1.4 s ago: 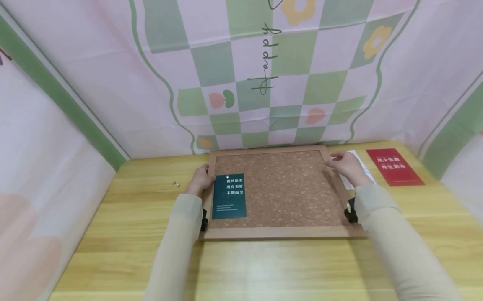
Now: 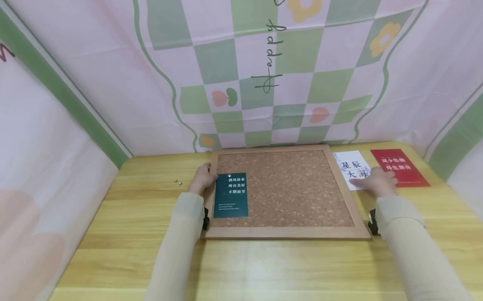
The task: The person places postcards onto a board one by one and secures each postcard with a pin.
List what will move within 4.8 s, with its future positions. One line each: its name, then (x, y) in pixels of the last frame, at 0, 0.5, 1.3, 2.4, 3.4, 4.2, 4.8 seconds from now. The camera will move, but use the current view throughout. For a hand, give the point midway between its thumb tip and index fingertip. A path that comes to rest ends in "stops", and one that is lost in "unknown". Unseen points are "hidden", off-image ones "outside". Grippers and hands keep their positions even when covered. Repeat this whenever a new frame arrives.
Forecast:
white postcard with dark Chinese characters: (354, 170) (355, 170) (361, 170) (367, 162) (330, 164) (303, 172) (291, 177)
right hand: (374, 177) (373, 177) (375, 173) (389, 163) (351, 166) (323, 172) (310, 177)

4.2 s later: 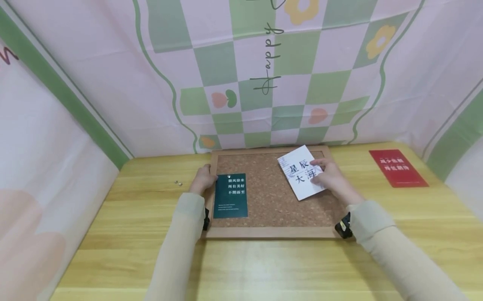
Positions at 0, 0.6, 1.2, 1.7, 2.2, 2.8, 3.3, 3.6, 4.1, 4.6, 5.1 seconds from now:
white postcard with dark Chinese characters: (302, 172) (290, 178) (282, 183) (278, 188) (276, 190) stops
right hand: (322, 172) (309, 177) (300, 183) (293, 190) (293, 195) (293, 196) (292, 192) stops

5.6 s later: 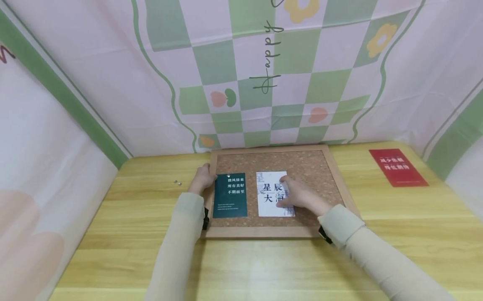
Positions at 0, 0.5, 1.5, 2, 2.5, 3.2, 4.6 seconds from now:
left hand: (222, 169) (222, 168) (222, 169) (222, 168) (222, 168) (222, 169) (191, 174)
right hand: (288, 192) (288, 192) (290, 182) stops

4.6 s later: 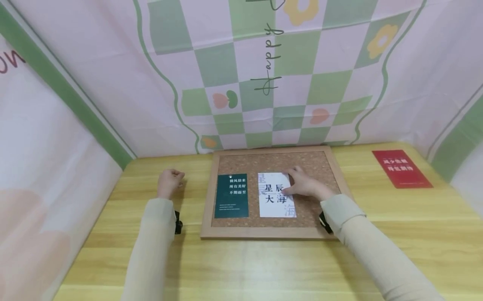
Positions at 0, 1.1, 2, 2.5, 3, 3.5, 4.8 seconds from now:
small metal pin: hidden (183, 184) (184, 184) (184, 184) (185, 182) (187, 179) (217, 166)
left hand: (193, 174) (194, 184) (194, 184) (194, 184) (194, 183) (197, 179) (226, 166)

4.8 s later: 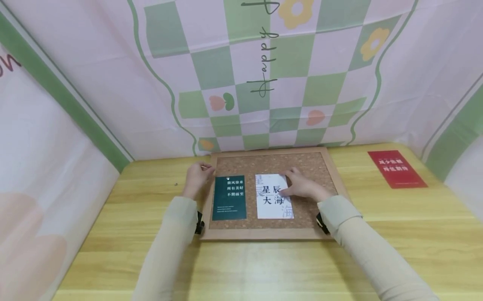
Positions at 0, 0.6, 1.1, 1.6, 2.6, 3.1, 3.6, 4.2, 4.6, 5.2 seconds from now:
small metal pin: (214, 168) (230, 166) (246, 167) (258, 169) (266, 172) (267, 174) stops
left hand: (223, 168) (241, 165) (256, 165) (268, 168) (276, 172) stops

